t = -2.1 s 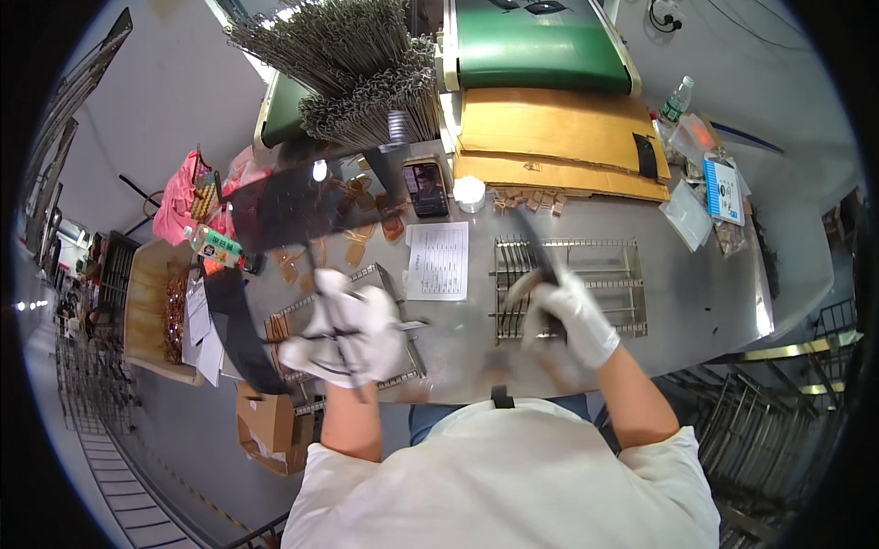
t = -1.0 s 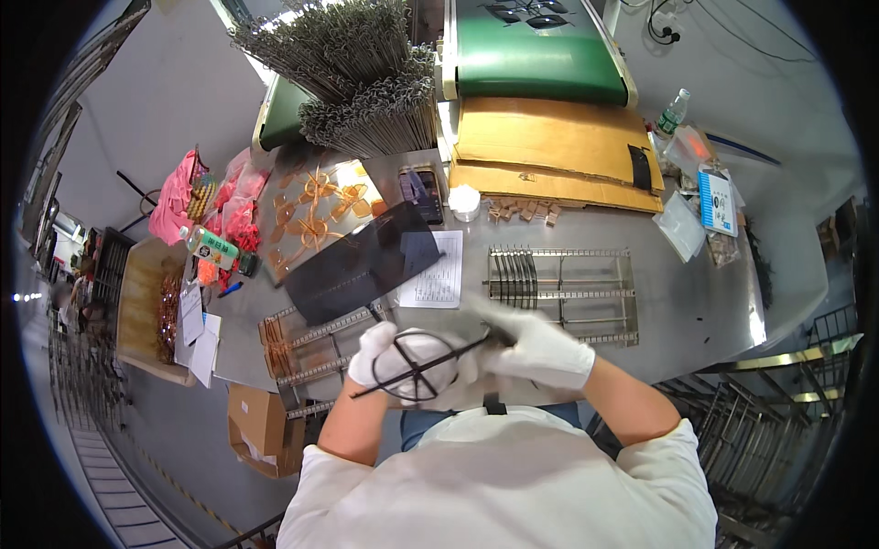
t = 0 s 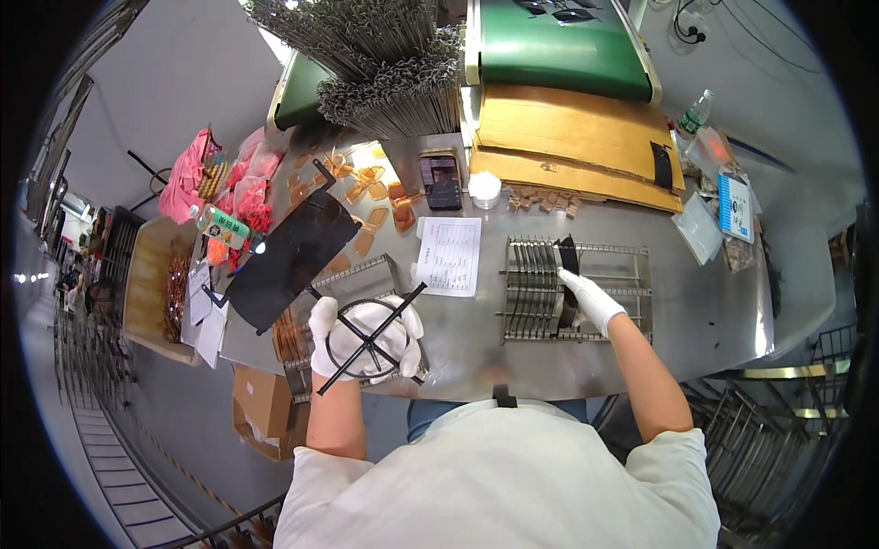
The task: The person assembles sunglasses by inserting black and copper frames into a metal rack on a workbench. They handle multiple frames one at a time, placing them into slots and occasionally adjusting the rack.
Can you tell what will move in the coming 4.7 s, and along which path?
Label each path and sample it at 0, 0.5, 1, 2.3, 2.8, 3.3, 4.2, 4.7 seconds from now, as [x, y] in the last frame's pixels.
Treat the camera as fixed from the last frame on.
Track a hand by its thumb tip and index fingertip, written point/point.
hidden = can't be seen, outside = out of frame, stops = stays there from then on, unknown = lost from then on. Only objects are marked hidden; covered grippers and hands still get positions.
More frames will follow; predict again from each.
black plastic runner with ring hub: [368, 340] [408, 339] [398, 300] hidden hidden hidden hidden hidden
black shield lens: [291, 261] [355, 254] [611, 259] [589, 281] [579, 281] [565, 281] stops
left hand: [309, 296]/[414, 330] [388, 281]/[451, 331] [378, 310]/[392, 302] [357, 317]/[365, 306] [383, 337]/[374, 321] [388, 354]/[382, 353] [321, 190]/[316, 187] [335, 184]/[333, 180]
right hand: [561, 270]/[554, 282] [552, 276]/[570, 229] [603, 268]/[586, 266] [580, 279]/[586, 269] [511, 253]/[523, 218] [367, 337]/[366, 320] [380, 336]/[371, 325] [376, 336]/[375, 328]

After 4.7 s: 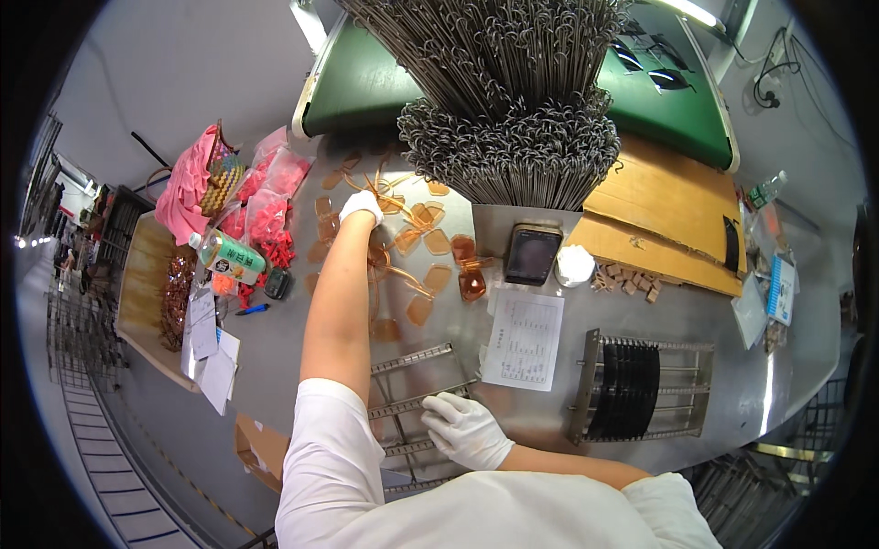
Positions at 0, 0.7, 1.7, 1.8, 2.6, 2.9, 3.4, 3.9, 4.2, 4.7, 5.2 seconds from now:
amber sunglasses cluster on runner: [380, 192] [308, 201] [298, 491] [299, 494] [318, 471] [249, 471] [212, 506] [318, 462] [362, 495] [386, 513] [316, 429]
amber sunglasses cluster on runner: [380, 261] [380, 261] [380, 261] [380, 261] [380, 261] [380, 261] [352, 256] [320, 452] [368, 457] [393, 471] [321, 403]
metal slotted rack with amber lenses: [409, 416] [392, 421] [402, 425] stops
left hand: [374, 214]/[369, 207] [291, 227]/[288, 224] [319, 490]/[269, 398] [328, 498]/[266, 400] [348, 453]/[299, 392] [257, 449]/[221, 406] [216, 513]/[185, 467] [307, 465]/[311, 365] [373, 459]/[367, 352] [414, 542]/[406, 401] [367, 442]/[308, 340]
right hand: [436, 429]/[436, 421] [436, 429]/[433, 422] [317, 471]/[291, 429] [324, 474]/[293, 427] [314, 437]/[317, 433] [319, 359]/[306, 334] [342, 238]/[344, 248] [367, 508]/[343, 507] [415, 524]/[399, 525] [426, 496]/[409, 491] [440, 536]/[390, 537]

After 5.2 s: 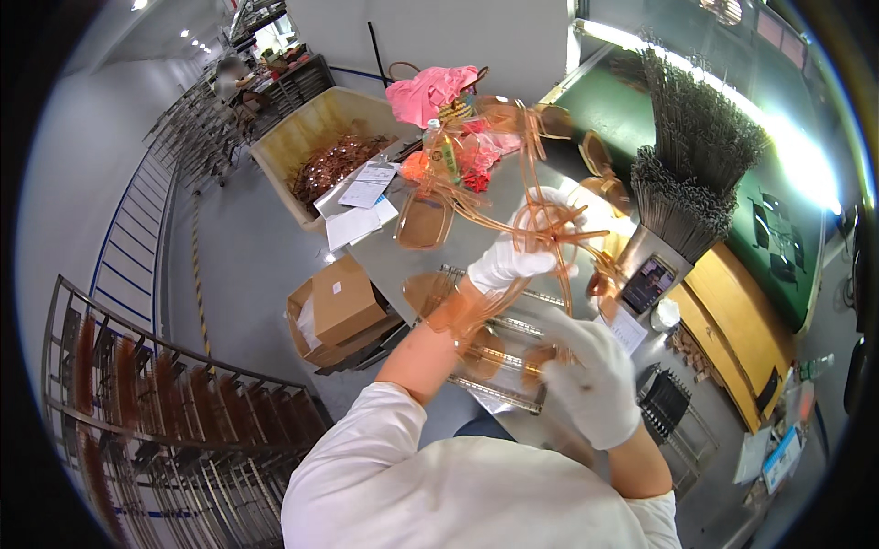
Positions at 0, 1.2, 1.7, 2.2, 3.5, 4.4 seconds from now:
amber sunglasses cluster on runner: [544, 233] [481, 323] [477, 252] [335, 257] hidden hidden
amber sunglasses cluster on runner: [549, 228] [490, 322] [487, 247] [342, 250] hidden hidden
stack of amber sunglass fronts: hidden [597, 285] [547, 359] [579, 349] [490, 356] [478, 300]
left hand: [559, 263]/[562, 198] [463, 337]/[516, 324] [448, 257]/[505, 202] [310, 233]/[329, 204] [502, 387]/[516, 371] [456, 309]/[463, 271]
right hand: [553, 354]/[561, 299] [617, 364]/[608, 331] [553, 330]/[544, 313] [585, 349]/[586, 334] [499, 409]/[487, 354] [465, 322]/[476, 294]

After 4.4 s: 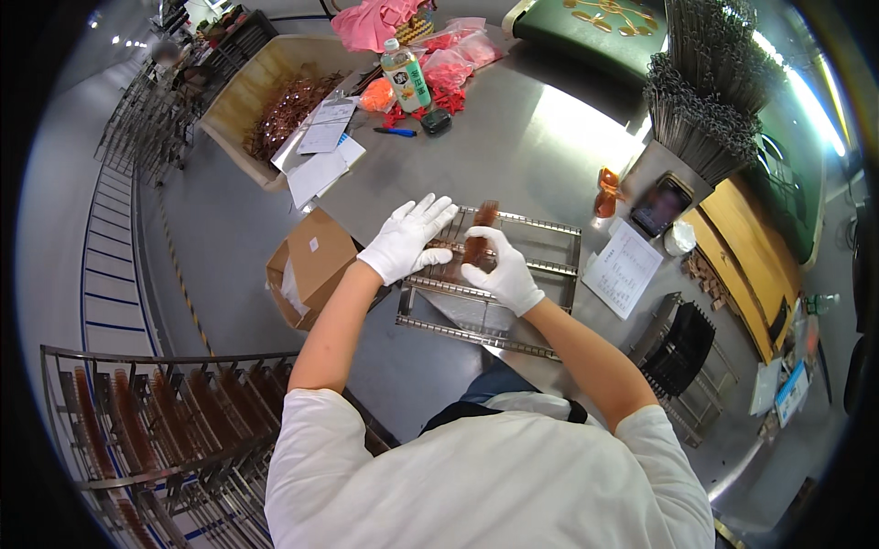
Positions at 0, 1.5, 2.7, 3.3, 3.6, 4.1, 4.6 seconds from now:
stack of amber sunglass fronts: [477, 240] [483, 258] [486, 247] stops
metal slotted rack with amber lenses: [492, 280] [492, 280] [489, 277] [479, 277] [474, 274] [471, 275] [460, 280]
left hand: [451, 254]/[453, 208] [495, 261]/[511, 223] [412, 165]/[408, 161] [392, 203]/[385, 212] [391, 203]/[383, 213] [389, 204]/[382, 215] [384, 206]/[377, 213]
right hand: [465, 268]/[472, 233] [500, 298]/[498, 245] [510, 305]/[522, 279] [511, 307]/[523, 286] [511, 306]/[522, 288] [510, 308]/[521, 289] [595, 319]/[602, 288]

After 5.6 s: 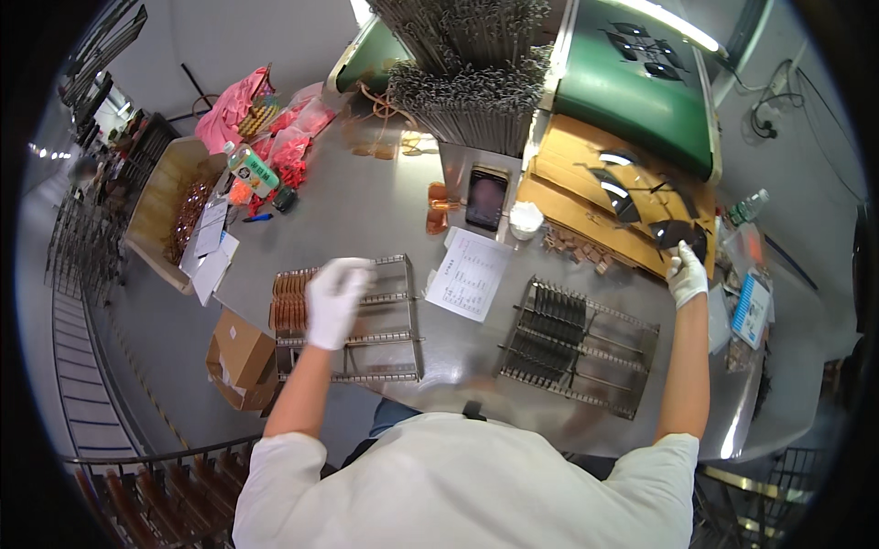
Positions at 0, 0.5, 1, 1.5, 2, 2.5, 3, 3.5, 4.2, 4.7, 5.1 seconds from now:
black plastic runner with ring hub: [648, 195] [644, 219] [633, 355] [485, 275] [446, 273] [645, 428] [420, 293] [538, 381] [485, 373] [480, 376] [529, 386]
black shield lens: [679, 236] [659, 257] [590, 403] [620, 341] [584, 342] [578, 343] [573, 343] hidden hidden hidden hidden
black shield lens: hidden hidden hidden [562, 171] [531, 181] [599, 348] [587, 338] [603, 353] [603, 353] hidden hidden
black shield lens: hidden hidden hidden [388, 124] [356, 129] [648, 251] [448, 150] [564, 251] [604, 345] [599, 347] [613, 365]
black shield lens: hidden hidden hidden [324, 362] [311, 371] [418, 315] [287, 292] [368, 282] [391, 234] [384, 235] [466, 245]
left hand: [363, 271]/[369, 268] [487, 306]/[495, 299] [649, 368]/[656, 270] [450, 257]/[477, 177] [434, 321]/[419, 167] [560, 343]/[593, 332] [346, 284]/[436, 209] [456, 303]/[530, 311] [398, 275]/[477, 367] [397, 286]/[480, 352] [493, 282]/[523, 366]
right hand: [682, 242]/[682, 243] [660, 261]/[660, 267] [627, 375]/[658, 323] [623, 357]/[618, 331] [578, 349]/[586, 331] [597, 376]/[580, 348] [582, 338]/[566, 348] [585, 339]/[644, 285] [598, 331]/[578, 345] [587, 338]/[573, 345] [589, 338]/[635, 283]

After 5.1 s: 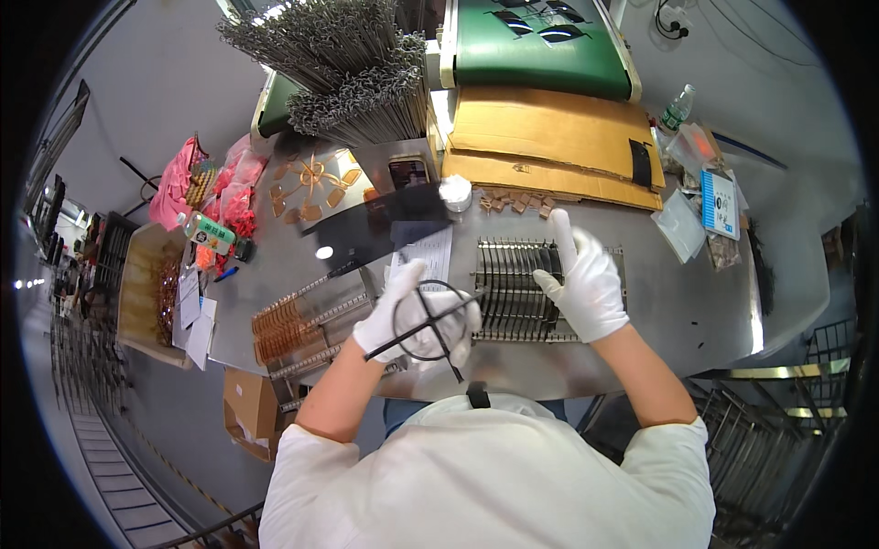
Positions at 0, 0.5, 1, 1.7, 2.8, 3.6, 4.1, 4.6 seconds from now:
black plastic runner with ring hub: [431, 320] [342, 265] hidden hidden hidden hidden hidden hidden
black shield lens: [380, 228] [612, 265] [569, 280] [560, 287] stops
amber sunglasses cluster on runner: [313, 178] [313, 178] [313, 178] [313, 178] [314, 177] [253, 245] [280, 323] [283, 325]
left hand: [413, 251]/[475, 320] [354, 225]/[399, 236] [473, 175]/[470, 124] [379, 335]/[379, 320] [315, 193]/[312, 189] [247, 265]/[244, 266] [281, 338]/[275, 338] [292, 344]/[285, 342]
right hand: [540, 276]/[561, 206] [609, 265]/[592, 267] [561, 276]/[555, 294] [523, 265]/[540, 217] [363, 394]/[363, 375] [358, 383]/[368, 371] [358, 375]/[370, 369] [358, 372]/[370, 368]

